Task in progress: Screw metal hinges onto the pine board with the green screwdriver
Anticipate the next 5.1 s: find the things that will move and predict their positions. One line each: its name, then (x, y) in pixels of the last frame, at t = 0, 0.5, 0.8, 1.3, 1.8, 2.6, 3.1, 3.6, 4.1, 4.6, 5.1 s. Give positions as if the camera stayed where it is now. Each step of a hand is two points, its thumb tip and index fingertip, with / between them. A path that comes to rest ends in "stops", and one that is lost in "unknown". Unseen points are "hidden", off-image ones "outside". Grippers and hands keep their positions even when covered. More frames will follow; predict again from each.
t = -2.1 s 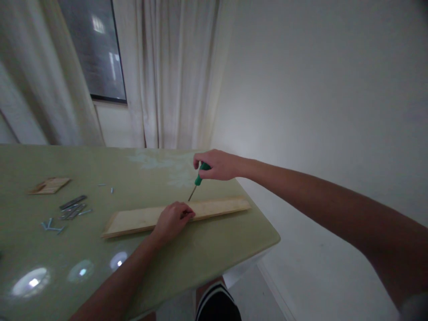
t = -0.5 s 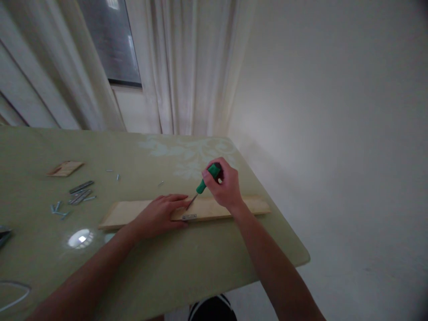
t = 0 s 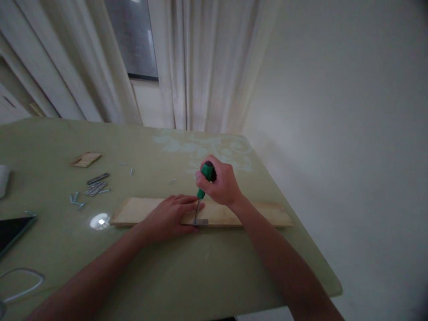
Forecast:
green screwdriver: (202, 191) (197, 210) outside outside outside outside outside hidden hidden hidden hidden
long pine board: (201, 213) (196, 220) (206, 278) (207, 275) (210, 274) (208, 284) (207, 283) (201, 284) (203, 281) (200, 285) (201, 285)
metal hinge: (201, 222) (202, 233) (209, 315) outside outside outside outside outside outside hidden hidden
left hand: (195, 228)/(204, 205) (194, 238)/(196, 220) outside/(211, 271) outside/(212, 280) (202, 318)/(207, 287) outside/(212, 283) outside/(212, 283) (199, 317)/(209, 284) (200, 318)/(207, 287) (198, 316)/(211, 288) (199, 316)/(206, 294)
right hand: (196, 174)/(202, 173) (188, 205)/(195, 199) outside/(220, 311) outside outside outside outside/(230, 305) outside outside unknown

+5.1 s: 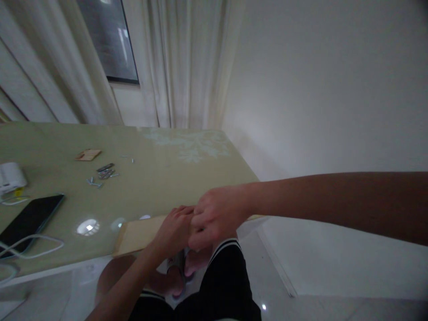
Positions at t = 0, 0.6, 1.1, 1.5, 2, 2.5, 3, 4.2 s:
green screwdriver: hidden (205, 208) (213, 206) (210, 205) (205, 203) (204, 213) (206, 211) (210, 215)
left hand: (198, 232)/(202, 222) (200, 235)/(203, 219) (201, 236)/(205, 214) (201, 233)/(203, 222) (201, 236)/(202, 217) (201, 234)/(197, 226) (201, 235)/(196, 226) (197, 232)/(202, 222)
right hand: (201, 246)/(200, 242) (184, 206)/(190, 194) (196, 202)/(214, 193) (181, 223)/(192, 206) (188, 189)/(194, 183) (191, 192)/(192, 208) (196, 184)/(196, 201) (205, 227)/(200, 222)

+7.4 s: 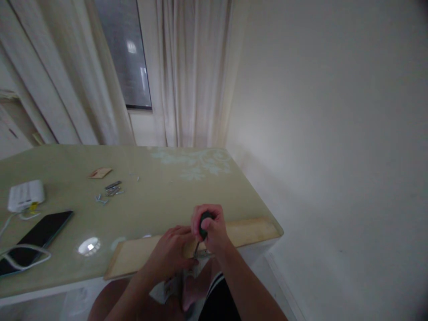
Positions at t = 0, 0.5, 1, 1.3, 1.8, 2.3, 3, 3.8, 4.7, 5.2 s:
green screwdriver: (203, 231) (203, 231) (198, 229) (199, 222) (198, 219) (196, 209) (199, 204) stops
long pine board: (197, 246) (197, 246) (196, 247) (195, 244) (196, 243) (194, 242) (195, 239) stops
metal hinge: hidden (201, 256) (199, 255) (200, 254) (200, 253) (201, 248) (201, 243) stops
left hand: (194, 259)/(196, 244) (192, 259)/(196, 243) (184, 256)/(194, 241) (185, 255)/(194, 241) (185, 254)/(194, 241) (188, 249)/(193, 238) stops
right hand: (196, 220)/(194, 228) (189, 220)/(196, 228) (195, 223)/(198, 223) (190, 212)/(198, 215) (189, 210)/(186, 207) (189, 196)/(191, 196) (189, 187)/(197, 191) (189, 185)/(198, 190) (185, 184)/(198, 189) (189, 184)/(196, 188)

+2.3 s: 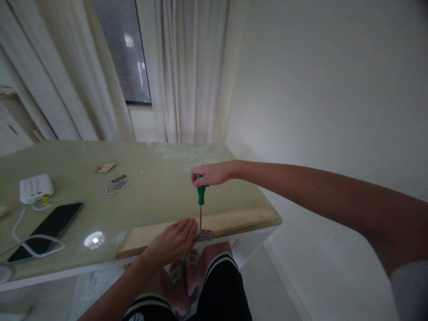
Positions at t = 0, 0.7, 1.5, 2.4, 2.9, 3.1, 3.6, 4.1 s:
right hand: (194, 185)/(196, 186) (194, 177)/(201, 181) (194, 176)/(203, 181) (190, 175)/(202, 180) (193, 175)/(201, 178) (194, 176)/(194, 179) (195, 177)/(197, 177) (193, 174)/(203, 177)

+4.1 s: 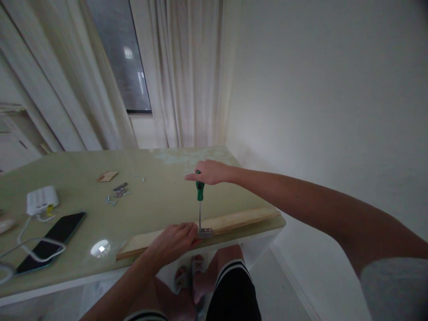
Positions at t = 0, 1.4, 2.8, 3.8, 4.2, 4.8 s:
right hand: (190, 179)/(200, 182) (188, 178)/(193, 180) (187, 174)/(194, 179) (186, 175)/(191, 179) (186, 178)/(195, 178) (189, 176)/(193, 181)

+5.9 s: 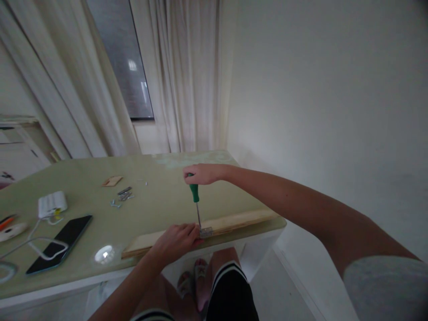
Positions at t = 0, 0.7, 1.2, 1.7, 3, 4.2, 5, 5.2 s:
green screwdriver: (196, 197) (197, 194) (194, 181) (197, 179) stops
long pine board: (202, 230) (202, 227) (195, 207) (201, 201) stops
metal hinge: (206, 233) (206, 229) (202, 208) (203, 207) (201, 205) stops
left hand: (198, 238)/(198, 232) (199, 235)/(198, 228) (199, 212)/(196, 207) (200, 208)/(199, 196) (200, 203)/(202, 205) (201, 197)/(204, 200) stops
right hand: (187, 182)/(190, 184) (186, 180)/(195, 182) (187, 171)/(187, 166) (191, 176)/(192, 165) (197, 182)/(202, 168) (194, 179)/(197, 165) (190, 182)/(189, 175) (192, 179)/(189, 174)

